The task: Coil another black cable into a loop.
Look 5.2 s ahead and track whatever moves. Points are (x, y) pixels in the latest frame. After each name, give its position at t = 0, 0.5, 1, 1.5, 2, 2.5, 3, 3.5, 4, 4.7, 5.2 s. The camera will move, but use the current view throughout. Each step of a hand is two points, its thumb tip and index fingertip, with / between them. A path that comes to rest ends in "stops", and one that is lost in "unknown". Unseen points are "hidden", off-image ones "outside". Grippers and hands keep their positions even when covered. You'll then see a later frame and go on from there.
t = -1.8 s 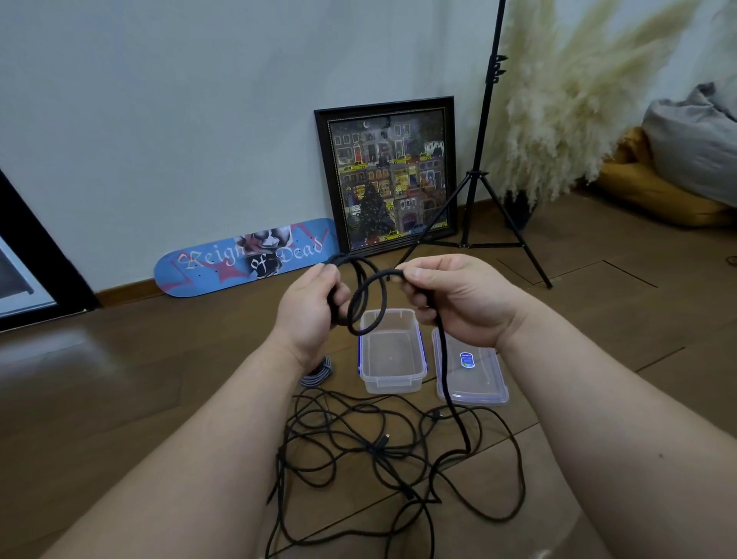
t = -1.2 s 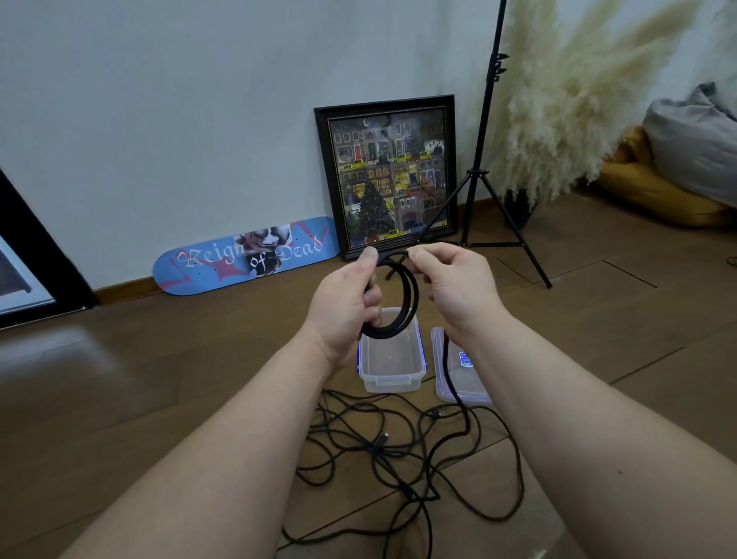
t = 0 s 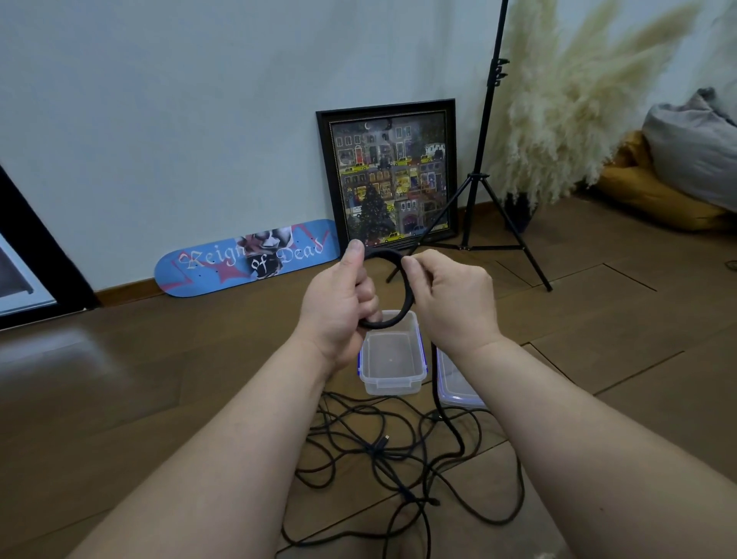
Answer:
thick black cable: (401, 302) (401, 305) (400, 314) (401, 315) (406, 312) (396, 316) (378, 288) (327, 273) (322, 282) (294, 285) (286, 292)
left hand: (356, 243)/(348, 284) (363, 243)/(359, 284) (390, 274)/(399, 279) (385, 259)/(396, 273) (390, 250)/(404, 256) (369, 252)/(383, 275) (350, 253)/(355, 266) (289, 253)/(296, 258) (294, 255)/(298, 269) (262, 277)/(264, 279) (257, 285)/(264, 282)
right hand: (407, 254)/(407, 269) (408, 257)/(395, 286) (411, 255)/(402, 281) (408, 247)/(402, 270) (414, 241)/(400, 273) (406, 243)/(398, 278) (386, 286)/(386, 302) (418, 287)/(433, 306) (374, 340)/(373, 344) (443, 242)/(448, 259) (430, 216)/(429, 210)

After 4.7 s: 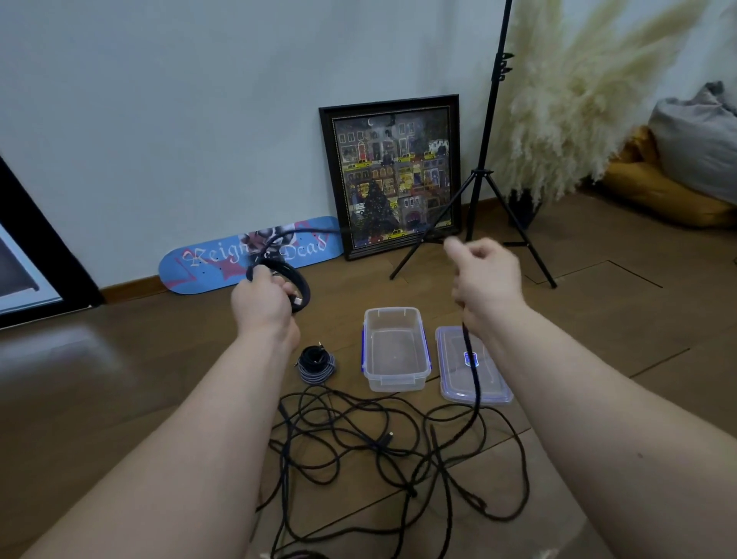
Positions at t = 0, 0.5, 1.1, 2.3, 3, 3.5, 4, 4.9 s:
thick black cable: (297, 280) (289, 288) (364, 290) (405, 296) (403, 309) (399, 305) (395, 304) (391, 305)
left hand: (265, 273)/(267, 275) (260, 281)/(267, 278) (337, 263)/(340, 277) (366, 243)/(368, 276) (379, 234)/(385, 274) (372, 245)/(378, 227) (361, 243)/(380, 230) (361, 241)/(378, 230)
right hand: (447, 237)/(452, 254) (433, 211)/(433, 204) (386, 270)/(379, 275) (418, 242)/(417, 269) (422, 240)/(403, 265) (410, 241)/(396, 275) (403, 256)/(386, 251) (399, 255)/(392, 232)

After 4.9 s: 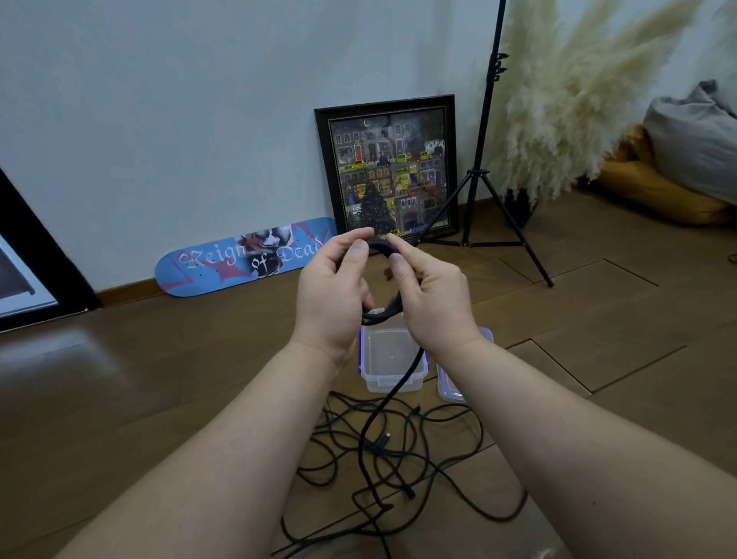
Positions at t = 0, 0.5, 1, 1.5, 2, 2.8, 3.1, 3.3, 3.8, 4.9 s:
thick black cable: (387, 307) (331, 277) (308, 276) (305, 287) (378, 313) (391, 316) (393, 316) (397, 314) (397, 310) (395, 324)
left hand: (355, 243)/(373, 232) (273, 234)/(292, 229) (248, 249)/(263, 242) (261, 248)/(276, 241) (339, 263)/(368, 252) (354, 239)/(383, 248) (354, 238)/(382, 252) (365, 239)/(388, 250) (361, 237)/(378, 240) (375, 244)/(387, 253)
right hand: (394, 256)/(387, 233) (403, 330)/(392, 311) (432, 281)/(439, 276) (420, 333)/(403, 342) (369, 274)/(384, 274) (389, 255)/(376, 245) (389, 253)/(380, 254) (391, 256)/(381, 253) (393, 254)/(380, 251) (405, 246)/(406, 284)

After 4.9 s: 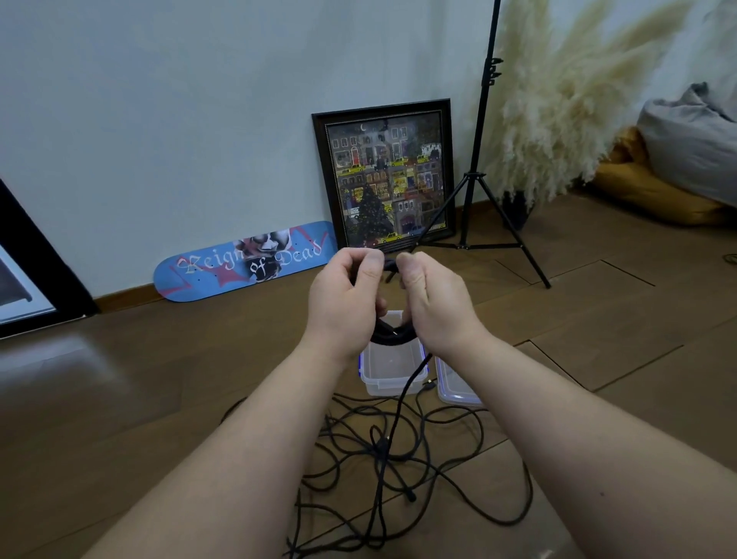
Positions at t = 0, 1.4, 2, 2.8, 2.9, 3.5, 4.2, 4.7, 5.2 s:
thick black cable: (394, 328) (379, 293) (385, 287) (374, 283) (375, 286) (378, 288) (280, 263) (343, 286) (342, 292)
left hand: (374, 249)/(386, 258) (332, 252)/(361, 246) (342, 258)/(367, 262) (352, 264)/(364, 258) (357, 270)/(369, 265) (352, 240)/(363, 256) (226, 239)/(240, 247) (323, 257)/(333, 264) (319, 260)/(333, 256)
right hand: (404, 251)/(404, 289) (413, 234)/(392, 281) (424, 237)/(406, 276) (406, 243)/(387, 280) (410, 246)/(389, 272) (400, 265)/(368, 289) (420, 314)/(423, 309) (346, 308)/(336, 312) (377, 323)/(372, 327)

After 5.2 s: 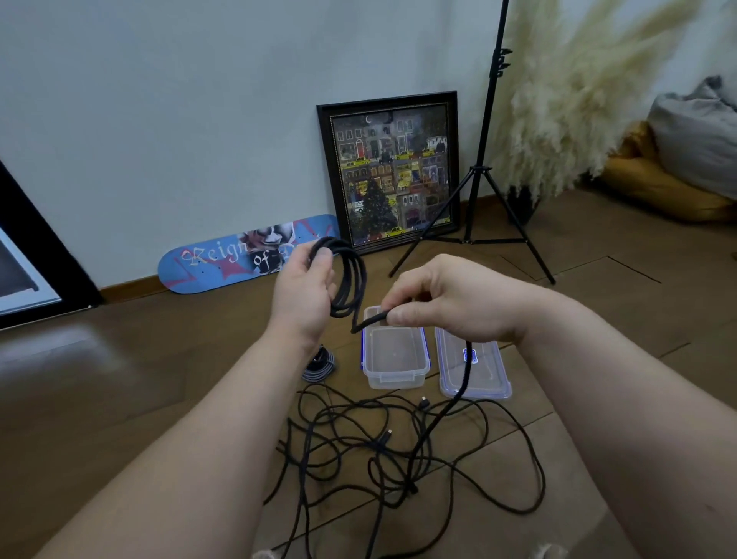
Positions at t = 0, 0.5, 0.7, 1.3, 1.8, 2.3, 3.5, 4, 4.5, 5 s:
thick black cable: (348, 282) (396, 310) (396, 310) (383, 292) (393, 296) (384, 297) (395, 287) (380, 275) (299, 253) (331, 267)
left hand: (325, 250)/(339, 246) (360, 255)/(385, 273) (365, 247)/(378, 269) (337, 229)/(340, 264) (349, 232)/(348, 269) (342, 225)/(366, 249) (367, 244)/(383, 235) (331, 230)/(343, 248) (244, 225)/(259, 252) (293, 224)/(300, 246)
right hand: (383, 314)/(378, 317) (386, 267)/(379, 271) (384, 259)/(381, 259) (404, 277)/(406, 284) (408, 258)/(405, 263) (354, 327)/(377, 214) (366, 320)/(383, 221) (385, 311)/(394, 240) (434, 276)/(422, 273) (360, 323)/(351, 325)

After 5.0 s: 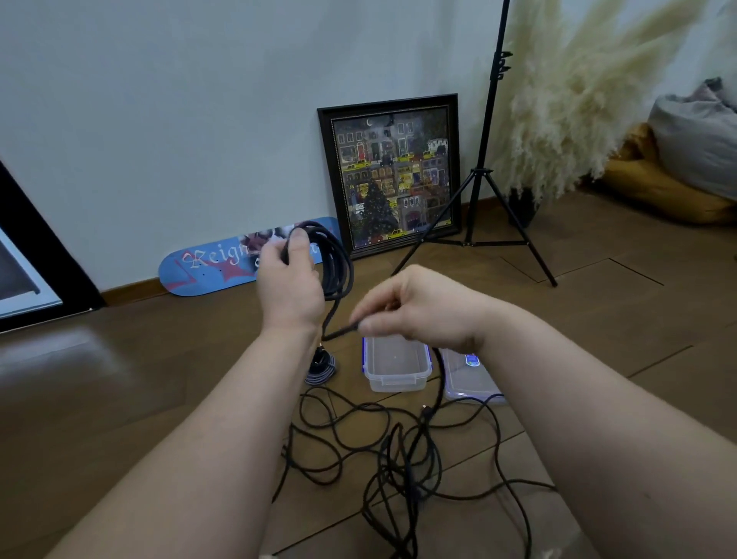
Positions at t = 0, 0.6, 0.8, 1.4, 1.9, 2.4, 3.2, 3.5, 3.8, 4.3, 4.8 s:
thick black cable: (332, 271) (392, 311) (387, 300) (387, 292) (380, 292) (375, 285) (381, 290) (386, 289) (387, 297) (386, 298) (390, 304)
left hand: (294, 228)/(301, 250) (353, 247)/(377, 272) (346, 245)/(352, 272) (338, 234)/(351, 264) (336, 234)/(342, 258) (320, 234)/(339, 256) (345, 232)/(355, 254) (351, 231)/(366, 247) (349, 230)/(364, 263) (347, 231)/(366, 261) (359, 236)/(381, 271)
right hand: (361, 328)/(352, 329) (377, 262)/(374, 262) (393, 274)/(398, 268) (395, 258)/(396, 249) (354, 328)/(367, 224) (366, 309)/(373, 229) (392, 258)/(396, 293) (399, 257)/(402, 296) (391, 245)/(394, 226) (397, 239)/(398, 285) (400, 242)/(392, 249)

